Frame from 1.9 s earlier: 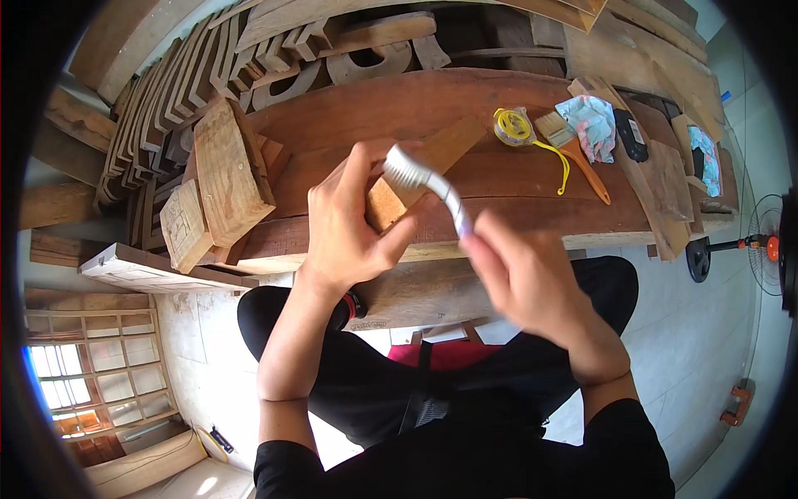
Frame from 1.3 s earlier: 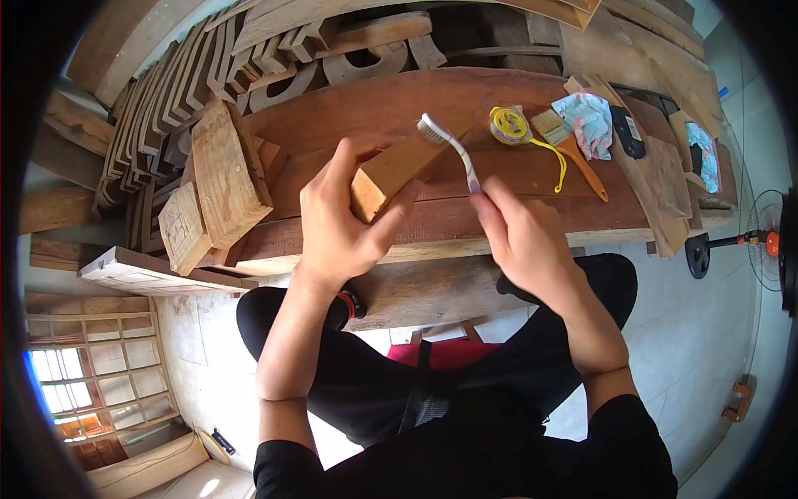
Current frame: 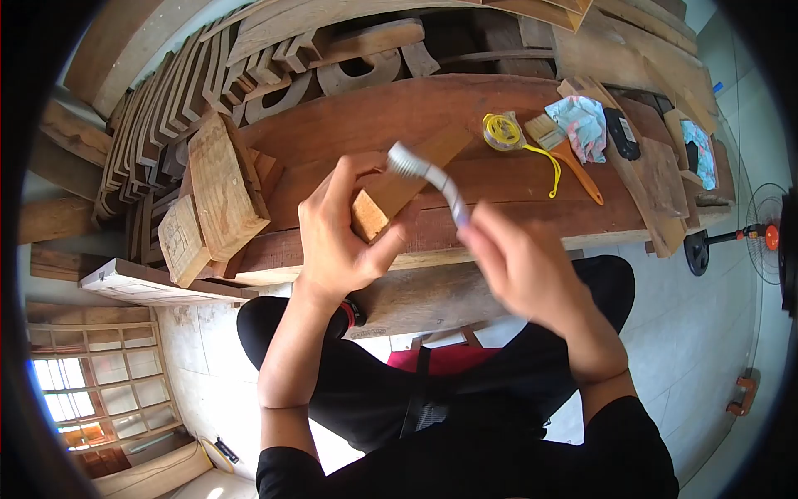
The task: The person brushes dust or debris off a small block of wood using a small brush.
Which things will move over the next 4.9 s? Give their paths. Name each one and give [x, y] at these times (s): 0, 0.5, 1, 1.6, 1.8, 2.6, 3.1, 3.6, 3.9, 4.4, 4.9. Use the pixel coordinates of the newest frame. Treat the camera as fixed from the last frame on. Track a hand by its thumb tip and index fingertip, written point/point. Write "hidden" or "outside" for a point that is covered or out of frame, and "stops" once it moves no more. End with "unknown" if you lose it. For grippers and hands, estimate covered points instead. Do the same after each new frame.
white and purple toothbrush: [450, 193] [449, 201] [465, 166] [464, 167] [453, 174] [450, 197] [449, 203] [472, 162] [470, 163] [455, 169] [445, 223]
left hand: [406, 211]/[383, 168] [407, 210]/[388, 166] [426, 215]/[380, 163] [431, 217]/[390, 167] [428, 217]/[389, 170] [432, 223]/[393, 172] [430, 225]/[389, 173] [439, 233]/[399, 175] [427, 222]/[387, 172] [405, 212]/[375, 163] [427, 227]/[391, 168]
right hand: [465, 225]/[477, 228] [468, 249]/[476, 249] [474, 212]/[482, 213] [473, 221]/[479, 220] [470, 218]/[479, 218] [465, 237]/[474, 233] [469, 254]/[478, 253] [482, 212]/[492, 215] [474, 217]/[487, 219] [472, 218]/[485, 225] [453, 273]/[466, 271]

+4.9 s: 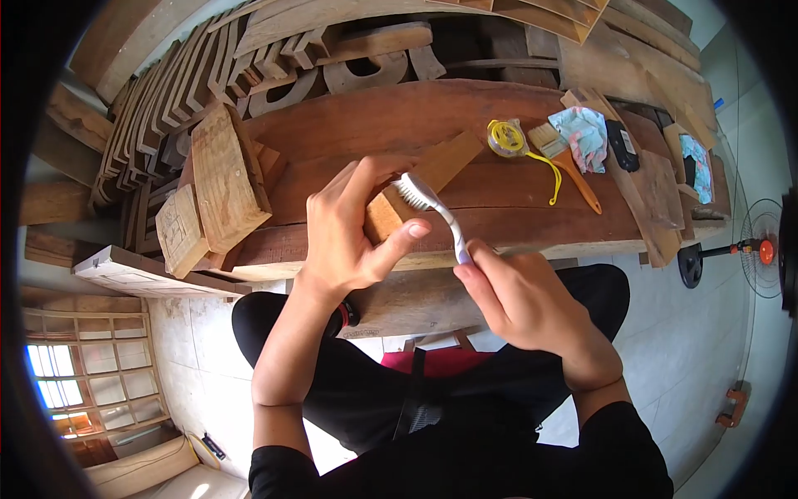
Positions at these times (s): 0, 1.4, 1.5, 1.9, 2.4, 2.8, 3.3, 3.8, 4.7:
white and purple toothbrush: [451, 223] [442, 240] [463, 194] [443, 244] [451, 221] [450, 214] [455, 224] [476, 188] [474, 181]
right hand: [458, 273]/[469, 272] [455, 284]/[465, 268] [462, 241]/[475, 225] [445, 304]/[462, 284] [455, 284]/[473, 269] [453, 283]/[469, 253] [460, 284]/[475, 267] [474, 258]/[490, 239] [473, 256]/[486, 234]

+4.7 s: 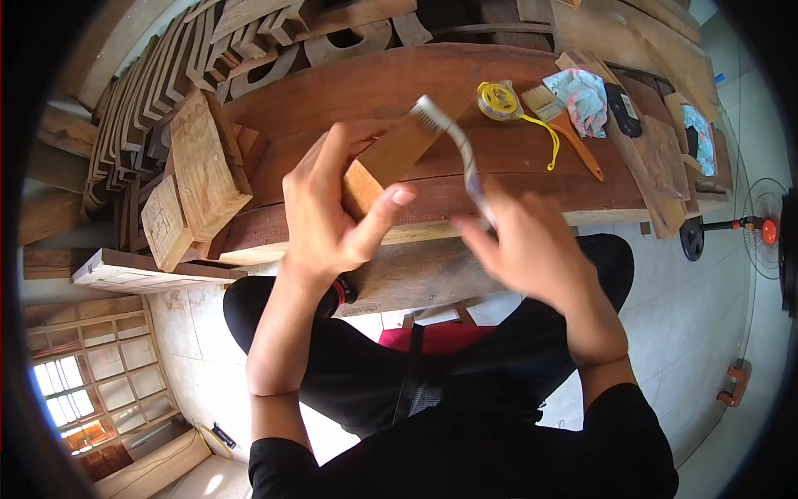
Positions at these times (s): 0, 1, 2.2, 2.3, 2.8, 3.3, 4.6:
white and purple toothbrush: [463, 145] [465, 126] [478, 126] [462, 135] [485, 117] [467, 126] [483, 125]
long rectangular wood block: [398, 150] [407, 115] [463, 126] [458, 124] [422, 110] [423, 121] [420, 144]
left hand: [421, 187]/[379, 129] [406, 113]/[365, 120] [463, 146]/[428, 101] [470, 148]/[428, 103] [442, 125]/[395, 82] [443, 163]/[399, 114] [450, 191]/[407, 145]
right hand: [465, 227]/[479, 202] [460, 193]/[475, 169] [472, 191]/[481, 170] [460, 216]/[466, 191] [478, 170]/[491, 159] [469, 193]/[478, 185] [483, 178]/[488, 169]

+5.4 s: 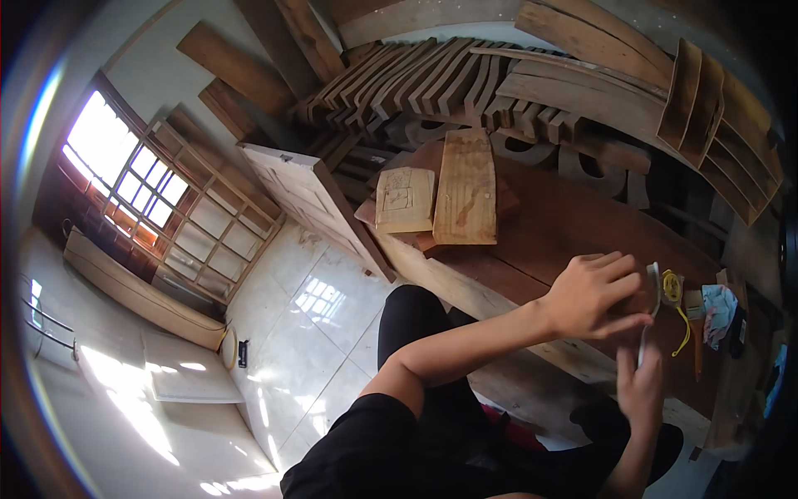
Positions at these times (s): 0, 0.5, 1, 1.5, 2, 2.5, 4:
white and purple toothbrush: [651, 314] [657, 311] [660, 299] [655, 302] [657, 313] [660, 306] [650, 316]
long rectangular wood block: [637, 292] [637, 288] [635, 289] [633, 274] [631, 276] [639, 288] [634, 278]
left hand: [642, 322]/[634, 286] [644, 315]/[626, 282] [644, 313]/[622, 277] [643, 292]/[621, 263] [642, 291]/[621, 263] [647, 306]/[632, 276] [640, 291]/[635, 255]
right hand: [624, 340]/[635, 324] [642, 334]/[645, 324] [644, 328]/[646, 325] [637, 332]/[634, 346] [634, 345]/[630, 346] [645, 331]/[642, 325] [625, 350]/[625, 363]

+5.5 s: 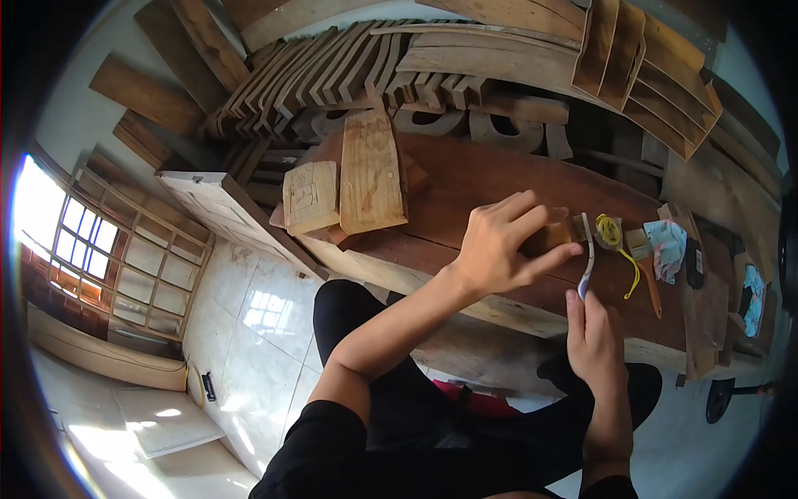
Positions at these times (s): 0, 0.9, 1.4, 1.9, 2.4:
white and purple toothbrush: [590, 259] [590, 259] [596, 244] [585, 252] [592, 243]
long rectangular wood block: [562, 235] [562, 233] [551, 217] [553, 220] [556, 214]
left hand: [569, 249]/[555, 213] [569, 252]/[557, 217] [559, 231]/[542, 197] [562, 236]/[545, 202] [560, 223]/[539, 194]
right hand: [571, 295]/[576, 304] [570, 293]/[571, 303] [578, 274]/[584, 285] [565, 286]/[569, 302] [574, 278]/[580, 289]

